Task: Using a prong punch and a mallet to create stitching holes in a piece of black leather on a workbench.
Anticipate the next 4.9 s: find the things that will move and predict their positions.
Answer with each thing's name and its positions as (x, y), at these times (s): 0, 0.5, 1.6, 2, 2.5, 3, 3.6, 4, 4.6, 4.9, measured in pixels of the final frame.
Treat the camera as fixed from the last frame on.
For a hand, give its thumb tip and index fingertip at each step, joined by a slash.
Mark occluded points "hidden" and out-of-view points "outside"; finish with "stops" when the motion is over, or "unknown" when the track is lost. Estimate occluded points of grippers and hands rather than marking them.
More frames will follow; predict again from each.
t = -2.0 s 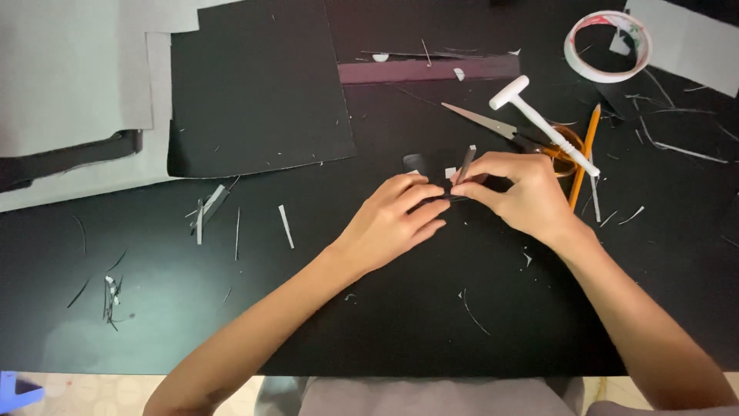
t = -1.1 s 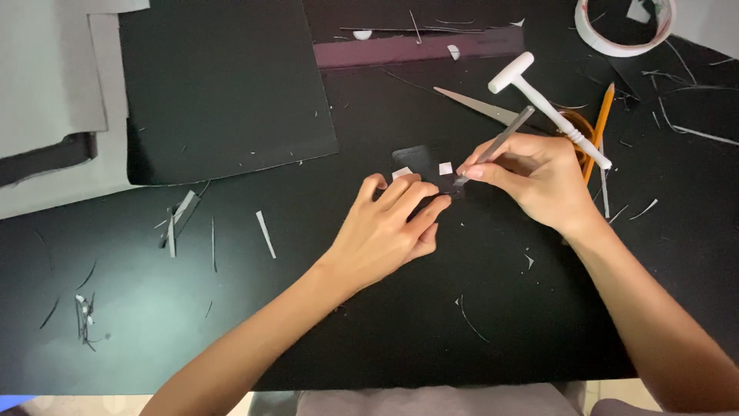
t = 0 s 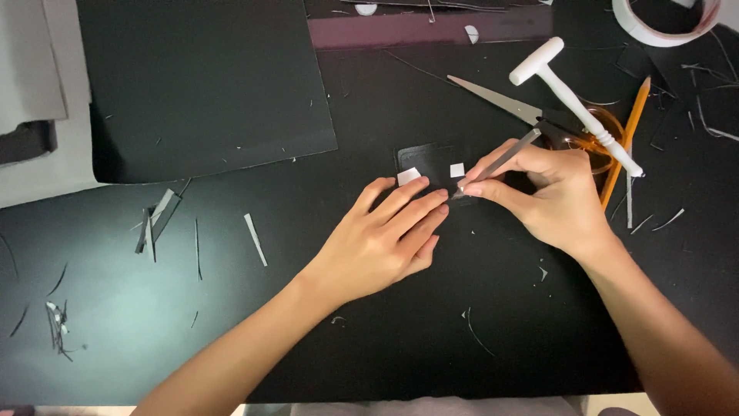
metal prong punch: (495, 164) (494, 168) (478, 173) (492, 169) (487, 174) (485, 176) (482, 176) (474, 175) (475, 180) (478, 185)
right hand: (464, 186)/(467, 175) (462, 190)/(467, 181) (454, 190)/(460, 189) (463, 193)/(467, 185) (461, 194)/(465, 188) (460, 195)/(466, 192) (461, 198)/(465, 194) (457, 196)/(468, 197) (457, 199)/(466, 198) (460, 199)/(460, 194)

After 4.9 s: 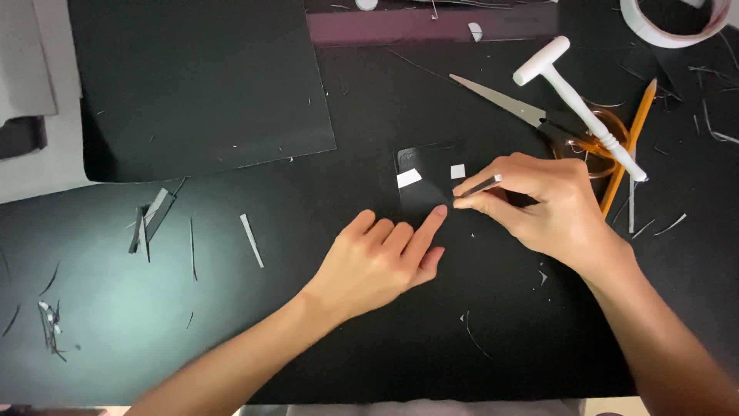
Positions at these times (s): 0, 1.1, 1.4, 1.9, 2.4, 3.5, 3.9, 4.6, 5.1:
metal prong punch: (478, 188) (466, 196) (468, 190) (463, 188) (463, 189) (456, 187) (460, 184) (459, 192) (465, 187)
white mallet: (578, 107) (579, 109) (594, 93) (599, 205) (567, 216) (584, 172) hidden hidden hidden
left hand: (439, 245)/(441, 211) (487, 208)/(481, 197) (487, 202)/(479, 192) (482, 202)/(481, 191) (483, 203)/(482, 190) (480, 203)/(481, 192) stops
right hand: (459, 202)/(460, 197) (578, 136)/(598, 107) (618, 114)/(636, 118) (632, 263)/(626, 215) (588, 283)/(585, 252) (646, 265)/(644, 250) outside (701, 296)/(718, 292) (657, 284)/(654, 291)

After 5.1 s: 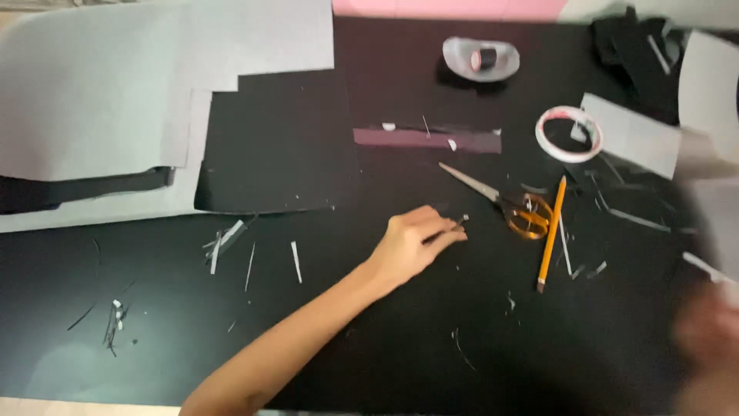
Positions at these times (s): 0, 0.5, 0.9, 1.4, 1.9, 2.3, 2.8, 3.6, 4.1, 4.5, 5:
metal prong punch: (450, 226) (450, 234) (447, 236) (450, 231) (444, 235) (457, 226) (468, 221) (471, 218) (469, 222) (465, 224) (456, 226)
white mallet: hidden (538, 247) (595, 198) (515, 208) (508, 202) stops
left hand: (462, 239)/(458, 233) (461, 240)/(457, 232) (462, 243)/(457, 239) (462, 240)/(456, 238) (455, 238)/(446, 242) (443, 270)/(442, 247) (440, 277)/(438, 251) (431, 274)/(433, 254) stops
right hand: (600, 319)/(599, 324) (593, 321)/(583, 305) (603, 250)/(606, 256) (512, 232)/(526, 209) (445, 228)/(444, 229) (448, 230)/(449, 228) (452, 230)/(451, 229) (448, 232)/(449, 223) (449, 235)/(449, 227) (445, 234)/(444, 226) (443, 233)/(441, 229)

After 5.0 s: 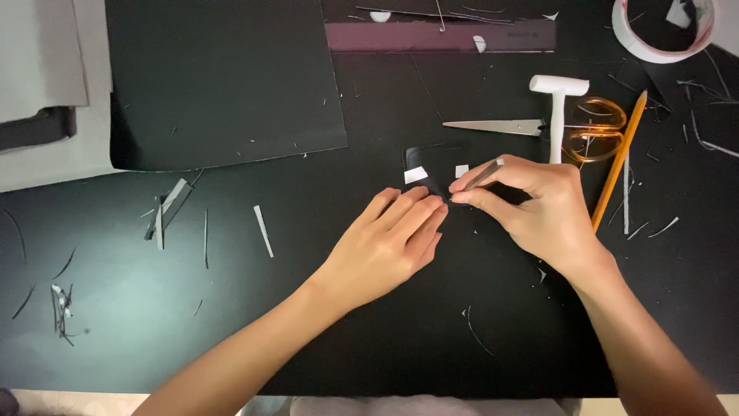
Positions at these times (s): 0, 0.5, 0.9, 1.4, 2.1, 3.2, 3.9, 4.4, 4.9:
metal prong punch: (478, 179) (475, 178) (473, 179) (479, 181) (477, 189) (465, 194) stops
white mallet: (557, 133) (557, 133) (557, 133) (557, 133) (557, 133) (544, 138) (576, 142) (559, 212) (589, 199)
left hand: (432, 234)/(441, 212) (432, 234)/(442, 214) (479, 190)/(488, 157) (442, 216)/(451, 202) (425, 233)/(435, 209) (477, 204)/(474, 198) (472, 197)/(470, 190) stops
right hand: (458, 189)/(455, 185) (454, 192)/(461, 191) (458, 191)/(466, 190) (462, 198)/(463, 201) (457, 198)/(461, 205) (523, 181)/(544, 184) (595, 188)/(604, 177) (594, 278)/(581, 268) (616, 289)/(619, 297)

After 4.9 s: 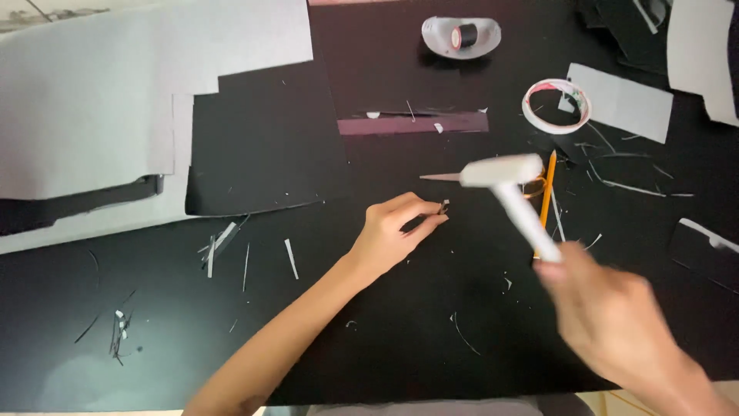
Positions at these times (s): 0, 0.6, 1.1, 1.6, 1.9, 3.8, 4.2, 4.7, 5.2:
white mallet: (523, 216) (514, 213) (507, 211) (503, 222) (505, 220) (497, 223) (509, 162) (489, 175) (489, 175)
left hand: (442, 220)/(441, 211) (442, 217)/(441, 209) (443, 219)/(441, 211) (443, 220)/(441, 213) (440, 220)/(438, 214) (441, 222)/(437, 215) (439, 220)/(434, 216) (439, 217)/(436, 219) (421, 241)/(424, 230)
right hand: (552, 275)/(557, 283) (722, 254)/(652, 216) (561, 264)/(558, 271) (582, 290)/(570, 277) (543, 287)/(530, 275) (562, 290)/(548, 278) (533, 188)/(536, 193) (431, 211)/(433, 204) (434, 219)/(433, 215)

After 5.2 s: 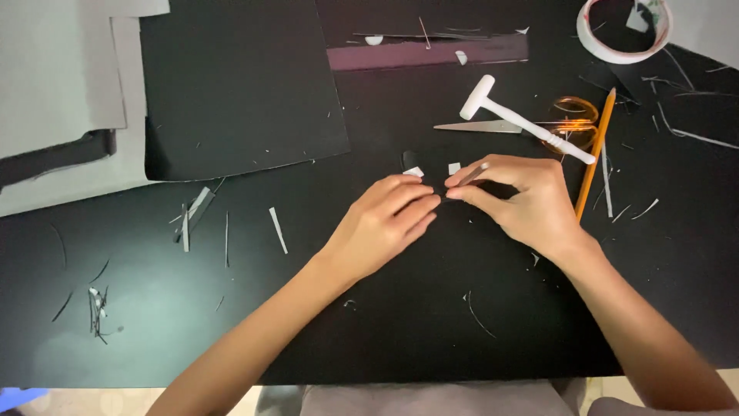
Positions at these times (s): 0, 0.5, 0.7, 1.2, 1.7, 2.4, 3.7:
metal prong punch: (468, 179) (502, 160) (492, 163) (484, 167) (481, 170) (463, 173) (439, 179)
left hand: (432, 211)/(437, 198) (428, 222)/(434, 202) (430, 221)/(430, 202) (424, 218)/(427, 205) (423, 216)/(427, 206) (424, 215)/(425, 204) (454, 182)/(449, 177)
right hand: (450, 187)/(450, 182) (463, 180)/(466, 171) (460, 184)/(464, 178) (454, 187)/(458, 183) (450, 190)/(453, 186) (441, 192)/(442, 187) (543, 149)/(554, 119)

